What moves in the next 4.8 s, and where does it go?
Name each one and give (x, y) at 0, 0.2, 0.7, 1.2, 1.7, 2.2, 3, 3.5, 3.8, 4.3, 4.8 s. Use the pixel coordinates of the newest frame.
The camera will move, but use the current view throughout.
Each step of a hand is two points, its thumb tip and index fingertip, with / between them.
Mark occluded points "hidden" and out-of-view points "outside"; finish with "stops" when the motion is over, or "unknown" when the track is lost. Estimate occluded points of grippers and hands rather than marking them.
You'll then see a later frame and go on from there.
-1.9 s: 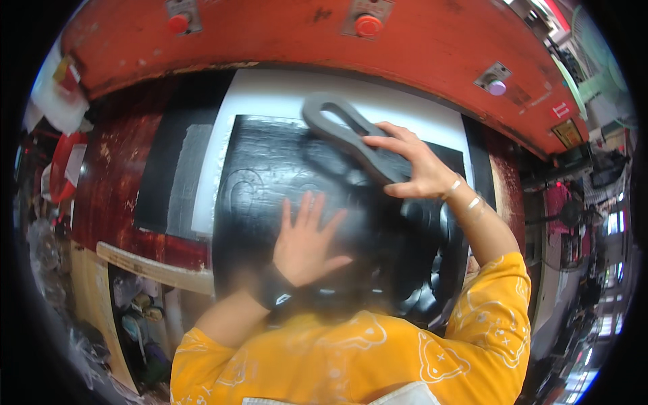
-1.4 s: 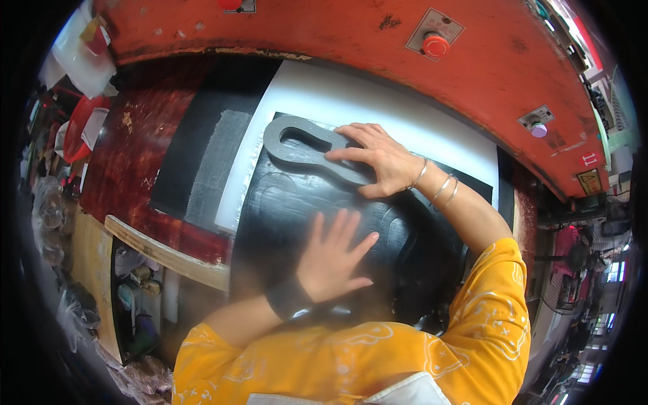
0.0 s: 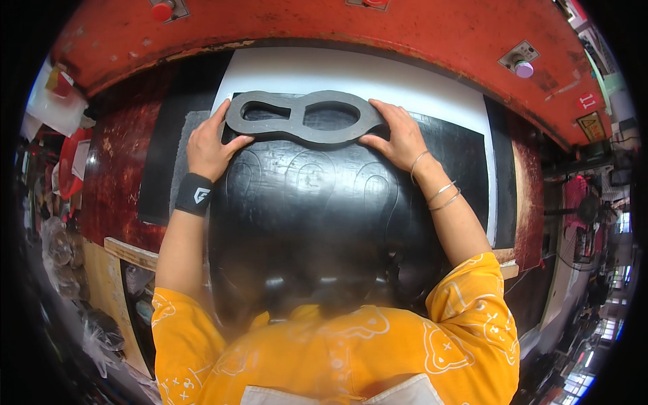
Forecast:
gray sole-shaped cutting die: (302, 117) (303, 119) (303, 122) (304, 113) (304, 113) (304, 113) (304, 113) (306, 114) (414, 127) (422, 140) (420, 140)
large black rubber sheet: (334, 202) (334, 202) (334, 202) (334, 202) (348, 158) (354, 137) (338, 201) stops
white cutting board: (346, 150) (346, 150) (346, 150) (346, 150) (357, 101) (356, 86) (354, 142) stops
left hand: (248, 138)/(227, 100) (247, 139)/(228, 101) (245, 142)/(228, 102) (246, 143)/(226, 100) (222, 166)/(208, 146) (229, 121)/(215, 102) (225, 149)/(200, 124) (255, 175)/(225, 134) (242, 190)/(212, 151) (242, 188)/(212, 149) (255, 176)/(244, 130)
right hand: (364, 138)/(373, 101) (364, 141)/(374, 103) (365, 146)/(374, 107) (390, 141)/(395, 100) (525, 64)/(552, 75) (491, 158)/(489, 160) (491, 165)/(493, 162) (314, 141)/(299, 96) (430, 157)/(416, 110) (435, 167)/(422, 127) (464, 137)/(467, 108)

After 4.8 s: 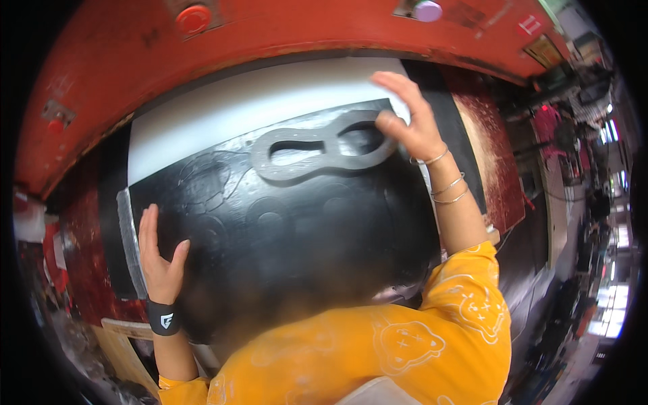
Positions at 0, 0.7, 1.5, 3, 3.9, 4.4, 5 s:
gray sole-shaped cutting die: (329, 147) (321, 145) hidden (351, 225) (465, 231) stops
large black rubber sheet: (294, 221) (294, 221) (279, 217) (307, 310) (342, 301) (350, 306) (334, 313)
white cutting board: (278, 162) (278, 162) (263, 156) (285, 204) stops
left hand: (183, 242)/(156, 206) (251, 187)/(238, 137) (167, 286)/(147, 273) (285, 313)/(253, 283) (270, 270)/(259, 238) (388, 329)/(417, 299) (323, 317)/(349, 306)
right hand: (381, 124)/(375, 89) (408, 135)/(399, 112) (457, 54)/(510, 54) (364, 245)/(356, 197) (444, 305)/(440, 303) (431, 305)/(417, 292) (410, 328)/(410, 320)

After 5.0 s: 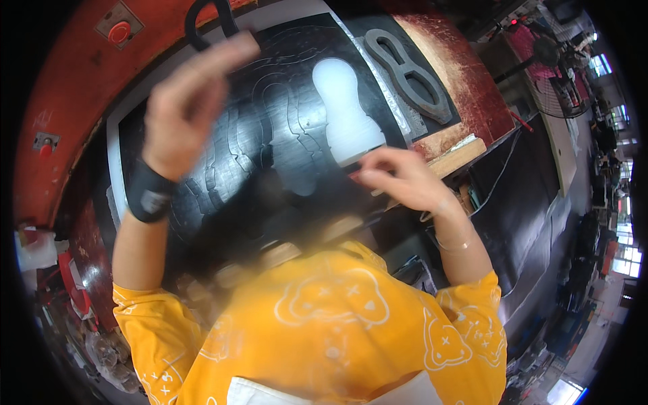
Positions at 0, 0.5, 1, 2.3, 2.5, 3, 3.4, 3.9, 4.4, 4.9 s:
large black rubber sheet: (258, 147) (244, 151) (236, 152) (198, 169) (205, 169) (234, 159) (271, 153) (296, 210) (284, 217) (218, 235)
stack of black rubber soles: hidden hidden (225, 162) (154, 222) (163, 221) (54, 144) (218, 75) (316, 157) (294, 121) (66, 283)
left hand: (212, 99)/(225, 72) (230, 119)/(239, 94) (247, 232)/(263, 195) (170, 264)/(168, 238) (176, 266)/(178, 242) (39, 169)/(32, 141) (243, 64)/(243, 64) (374, 179)/(358, 137) (292, 129)/(289, 127) (84, 301)/(64, 292)
right hand: (367, 173)/(370, 170) (354, 181)/(362, 180) (287, 210)/(303, 218) (187, 247)/(194, 255) (193, 255)/(202, 261) (216, 309)/(185, 280) (350, 152)/(363, 113) (388, 161)/(373, 161) (393, 164)/(376, 155) (365, 179)/(357, 179)

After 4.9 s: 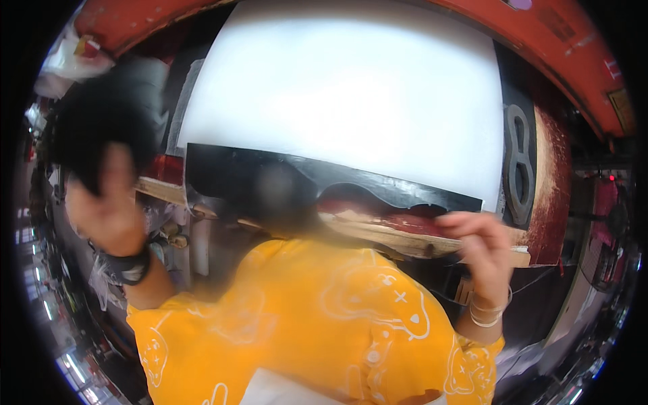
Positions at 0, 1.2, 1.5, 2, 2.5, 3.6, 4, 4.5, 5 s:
large black rubber sheet: (319, 197) (279, 182) stops
stack of black rubber soles: (106, 127) (229, 18) (311, 66) (340, 90) (334, 103) (298, 17) (336, 79) (340, 65) (473, 95)
black rubber sole outlines: hidden hidden hidden hidden hidden hidden (338, 21) (252, 18) (197, 82)
left hand: (115, 156)/(97, 133) (179, 36)/outside (245, 66)/(214, 7) (280, 84)/(291, 46) (297, 76)/(311, 48) (285, 54)/(302, 24) (247, 69)/(332, 62) (225, 41)/(258, 46) (193, 79)/(200, 89)
right hand: (461, 239)/(456, 234) (319, 122)/(320, 38) (400, 116)/(399, 88) (396, 121)/(401, 89) (376, 119)/(379, 76) (331, 8)/outside (337, 15)/(334, 34) (365, 38)/(363, 35) (514, 97)/(495, 74)

